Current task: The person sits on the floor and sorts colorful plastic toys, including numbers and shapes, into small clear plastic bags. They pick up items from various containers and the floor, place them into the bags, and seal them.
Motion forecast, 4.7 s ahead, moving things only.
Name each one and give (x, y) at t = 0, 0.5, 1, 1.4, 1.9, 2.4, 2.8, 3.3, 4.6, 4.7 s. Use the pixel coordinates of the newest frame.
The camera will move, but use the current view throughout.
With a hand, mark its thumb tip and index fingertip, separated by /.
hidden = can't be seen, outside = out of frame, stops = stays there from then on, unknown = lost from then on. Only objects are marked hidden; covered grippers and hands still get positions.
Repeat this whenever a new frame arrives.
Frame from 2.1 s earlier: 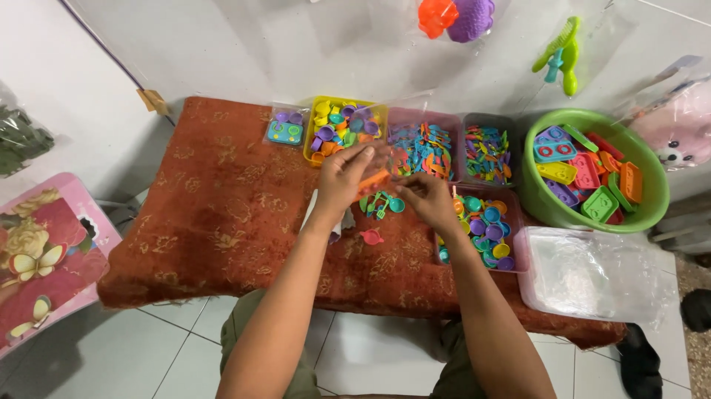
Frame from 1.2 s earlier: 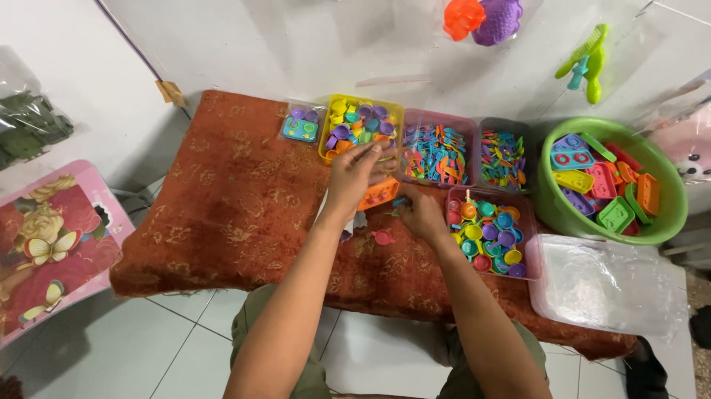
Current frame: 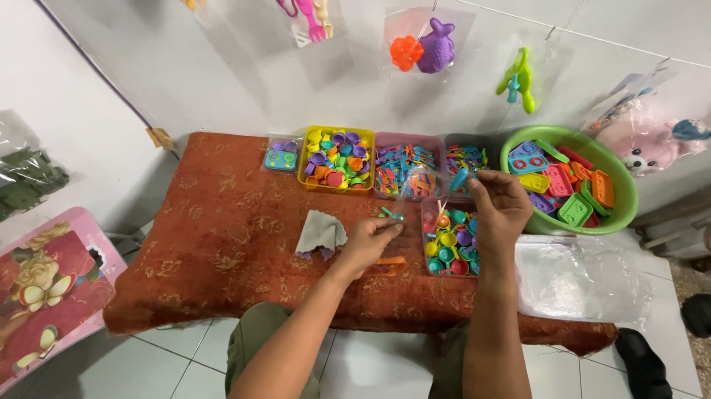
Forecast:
clear plastic bag: (405, 219) (409, 226) (406, 226) (412, 223) (411, 225) (401, 229) (402, 224) (401, 220) (409, 200) (411, 197)
orange toy stove: (388, 263) (397, 264) (397, 262) (398, 260) (399, 263) (401, 263) (400, 263) (395, 259) (404, 244) (404, 243)
small blue toy pieces: (459, 180) (433, 187) (423, 192) (435, 185) (424, 192) (414, 207) (413, 211) (411, 207) (402, 225) (402, 222)
left hand: (404, 230)/(409, 223) (409, 237)/(413, 231) (416, 229)/(420, 222) (417, 232)/(419, 220) (416, 238)/(420, 227) (411, 235)/(415, 224) (412, 234)/(415, 220) (410, 226)/(413, 217) (405, 247)/(410, 230) (397, 244)/(407, 226)
right hand: (473, 183)/(483, 176) (443, 191)/(450, 185) (431, 194)/(438, 182) (444, 189)/(452, 179) (434, 194)/(441, 186) (419, 205)/(423, 198) (425, 194)/(430, 171) (424, 200)/(421, 193) (424, 207)/(422, 201) (425, 205)/(423, 200)

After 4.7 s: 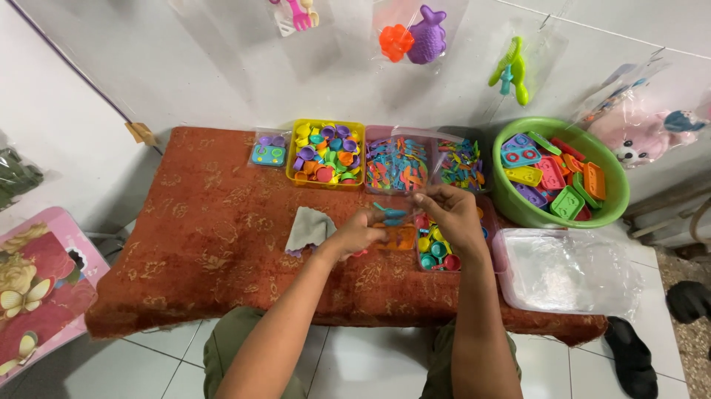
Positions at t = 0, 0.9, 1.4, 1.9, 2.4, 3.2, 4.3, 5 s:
clear plastic bag: (402, 191) (378, 161) (378, 160) (389, 165) (391, 166) (400, 175) (411, 185) (402, 178)
orange toy stove: (396, 238) (389, 209) (386, 209) (385, 215) (388, 220) (394, 225) (402, 234) (398, 229)
small blue toy pieces: (393, 217) (387, 188) (385, 188) (384, 192) (387, 194) (398, 204) (404, 207) (398, 203)
left hand: (388, 238)/(399, 220) (368, 206)/(379, 188) (370, 199)/(380, 187) (374, 203)/(378, 200) (378, 207)/(381, 199) (383, 215)/(390, 212) (389, 219)/(397, 208) (383, 213)/(390, 208)
right hand: (417, 199)/(415, 194) (404, 209)/(407, 181) (400, 201)/(402, 190) (396, 203)/(396, 196) (400, 194)/(397, 204) (419, 184)/(416, 188) (417, 191)/(419, 182) (416, 189)/(416, 186)

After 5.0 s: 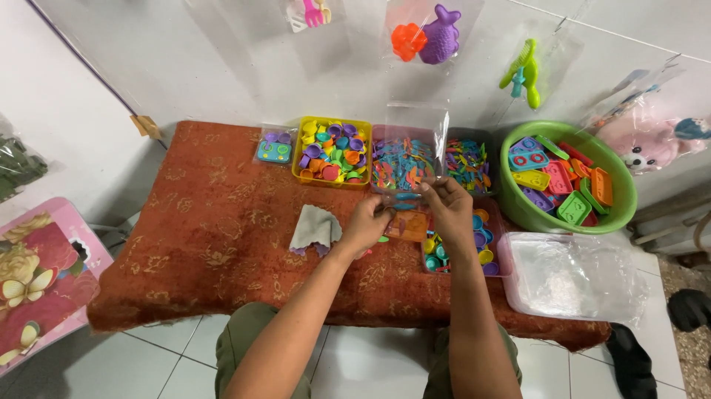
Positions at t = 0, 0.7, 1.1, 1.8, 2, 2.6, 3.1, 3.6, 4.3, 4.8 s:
clear plastic bag: (411, 175) (398, 163) (400, 163) (401, 171) (401, 176) (392, 169) (397, 172) (403, 164) (404, 171) (393, 180)
orange toy stove: (405, 226) (400, 217) (397, 218) (400, 219) (400, 220) (397, 215) (398, 216) (400, 213) (398, 212) (382, 225)
small blue toy pieces: (405, 201) (400, 195) (400, 196) (402, 203) (403, 204) (398, 197) (400, 201) (406, 206) (406, 214) (389, 229)
left hand: (390, 210)/(397, 205) (390, 206)/(395, 195) (393, 199)/(395, 192) (398, 201)/(397, 195) (399, 201)/(396, 198) (386, 191)/(385, 189) (395, 195)/(392, 192) (398, 214)/(401, 198) (389, 216)/(397, 194) (385, 193)/(383, 182)
right hand: (424, 187)/(425, 184) (416, 199)/(419, 183) (413, 201)/(415, 186) (423, 185)/(420, 186) (421, 186)/(419, 187) (414, 195)/(415, 186) (414, 191)/(415, 186) (416, 189)/(412, 196) (416, 189)/(415, 189) (401, 205)/(401, 203)

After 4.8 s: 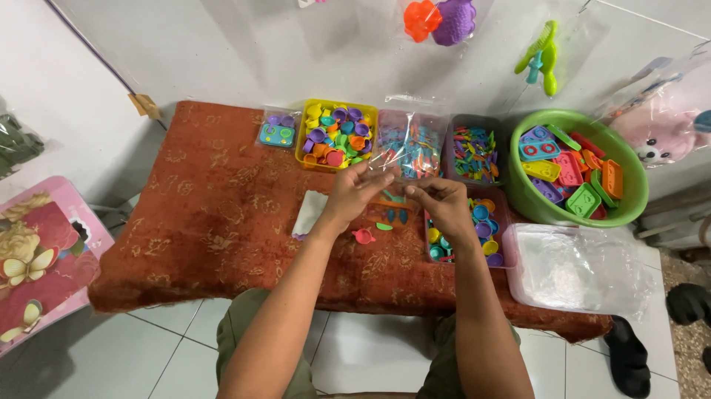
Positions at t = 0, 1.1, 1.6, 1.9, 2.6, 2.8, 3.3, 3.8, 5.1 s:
clear plastic bag: (402, 164) (367, 175) (371, 176) (372, 176) (376, 191) (377, 189) (379, 197) (394, 236) (393, 226)
orange toy stove: (389, 211) (362, 200) (366, 200) (367, 202) (375, 230) (375, 236) (368, 232) (385, 278) (380, 261)
small blue toy pieces: (397, 215) (366, 200) (370, 201) (371, 203) (384, 231) (385, 238) (372, 237) (392, 281) (386, 265)
green toy utensil set: (383, 226) (383, 226) (378, 231) hidden hidden hidden (419, 213) (433, 182) (404, 206)
left hand: (394, 178)/(392, 166) (364, 163)/(369, 155) (365, 165)/(370, 158) (361, 165)/(369, 157) (381, 168)/(380, 151) (379, 168)/(385, 157) (380, 179)/(390, 169) (419, 213)/(421, 205) (414, 215)/(414, 199)
right hand: (409, 190)/(410, 188) (381, 215)/(383, 206) (381, 217)/(383, 208) (408, 200)/(399, 194) (392, 217)/(392, 211) (390, 225)/(390, 220) (433, 214)/(428, 202) (455, 189)/(468, 174) (424, 202)/(428, 190)

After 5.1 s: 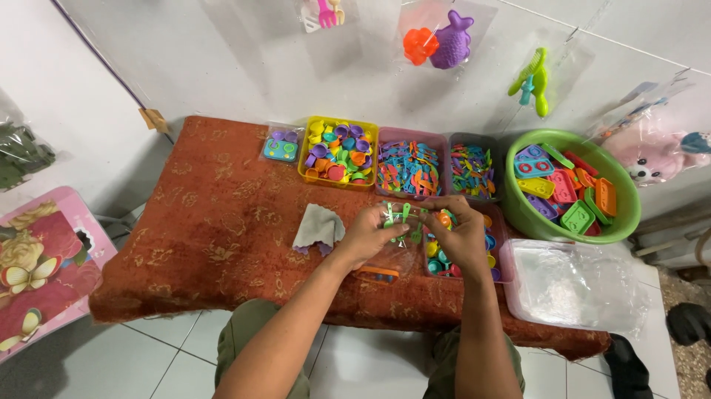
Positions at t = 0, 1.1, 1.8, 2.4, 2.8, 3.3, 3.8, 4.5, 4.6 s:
clear plastic bag: (391, 241) (396, 238) (400, 243) (395, 241) (395, 219) (404, 198) (414, 191) (434, 210) (432, 207)
orange toy stove: (378, 274) (382, 268) (385, 273) (384, 274) (386, 247) (386, 242) (397, 244) (414, 261) (414, 258)
small blue toy pieces: (383, 278) hidden hidden (390, 279) (390, 265) (390, 246) (399, 245) (412, 262) (413, 258)
green toy utensil set: (401, 221) (411, 215) (420, 216) (407, 240) (407, 215) (414, 190) (424, 174) (417, 229) (417, 225)
left hand: (411, 230)/(411, 214) (409, 247)/(417, 208) (409, 253)/(416, 216) (408, 238)/(411, 201) (403, 214)/(403, 184) (403, 237)/(407, 199) (400, 243)/(411, 220) (414, 251)/(423, 235) (415, 247)/(422, 229)
right hand: (420, 218)/(424, 206) (434, 203)/(437, 197) (423, 207)/(430, 197) (406, 218)/(407, 216) (402, 232)/(407, 209) (416, 203)/(419, 193) (431, 183)/(426, 177) (466, 176)/(450, 176) (458, 179)/(449, 174)

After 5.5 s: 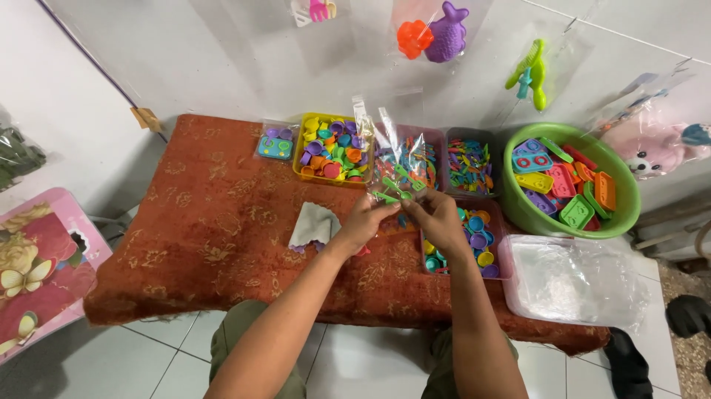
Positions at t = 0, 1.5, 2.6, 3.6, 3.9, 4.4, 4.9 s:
clear plastic bag: (394, 166) (396, 176) (403, 179) (395, 173) (394, 175) (381, 184) (374, 186)
green toy utensil set: (396, 186) (395, 179) (401, 189) (394, 178) (393, 183) (384, 198) (382, 199)
left hand: (403, 206)/(404, 187) (379, 182)/(384, 177) (386, 187)/(389, 182) (394, 202)/(392, 190) (376, 183)/(382, 185) (385, 174)/(377, 181) (376, 173)/(371, 176)
right hand: (405, 200)/(406, 211) (402, 202)/(406, 198) (418, 192)/(421, 188) (412, 200)/(422, 182) (415, 199)/(420, 181) (411, 206)/(412, 189) (410, 207)/(407, 191)

